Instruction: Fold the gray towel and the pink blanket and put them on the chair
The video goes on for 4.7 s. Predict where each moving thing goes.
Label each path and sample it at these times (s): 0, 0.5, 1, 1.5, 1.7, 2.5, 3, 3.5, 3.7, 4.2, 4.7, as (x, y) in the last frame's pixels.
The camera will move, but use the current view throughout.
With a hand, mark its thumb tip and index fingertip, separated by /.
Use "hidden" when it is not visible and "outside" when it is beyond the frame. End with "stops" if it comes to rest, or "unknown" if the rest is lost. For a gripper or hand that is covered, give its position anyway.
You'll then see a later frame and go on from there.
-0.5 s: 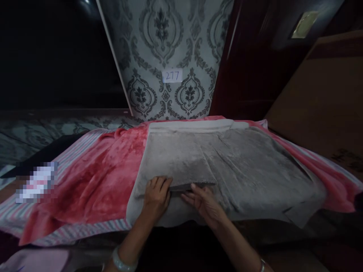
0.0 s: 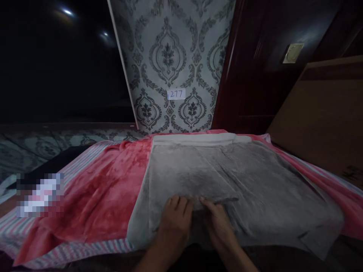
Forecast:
small folded gray towel: (187, 178) (213, 208) (215, 208) (195, 176) (186, 187) stops
left hand: (190, 212)/(197, 203) (174, 168)/(173, 167) (189, 166)/(184, 166) (163, 152)/(160, 152) (159, 170)/(157, 168) (171, 164)/(167, 154) (172, 170)/(169, 160) (170, 170)/(171, 162) (169, 187)/(172, 176) (171, 188)/(173, 177) (164, 172)/(163, 162)

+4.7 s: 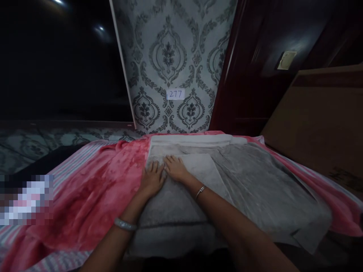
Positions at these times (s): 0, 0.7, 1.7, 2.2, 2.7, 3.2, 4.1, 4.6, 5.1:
small folded gray towel: (183, 187) (183, 187) (183, 187) (183, 187) (183, 187) (183, 187) (183, 187) (183, 187) (192, 176)
left hand: (162, 174)/(161, 163) (164, 176)/(164, 165) (161, 192)/(158, 177) (165, 208)/(165, 190) (172, 215)/(168, 191) (169, 225)/(168, 198) (176, 214)/(176, 191) (170, 206)/(183, 196) (171, 197)/(183, 185)
right hand: (164, 167)/(163, 159) (199, 164)/(203, 155) (185, 179)/(184, 166) (185, 168)/(185, 160) (175, 208)/(173, 187) (226, 211)/(224, 192) (224, 209)/(222, 192) (237, 223)/(229, 225) (214, 209)/(206, 206)

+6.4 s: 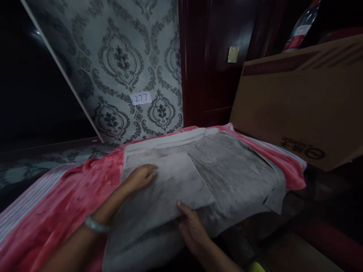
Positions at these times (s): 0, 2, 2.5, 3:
small folded gray towel: (167, 190) (176, 170) (254, 188) hidden
right hand: (179, 203)/(177, 196) (203, 182)/(202, 167) outside unknown

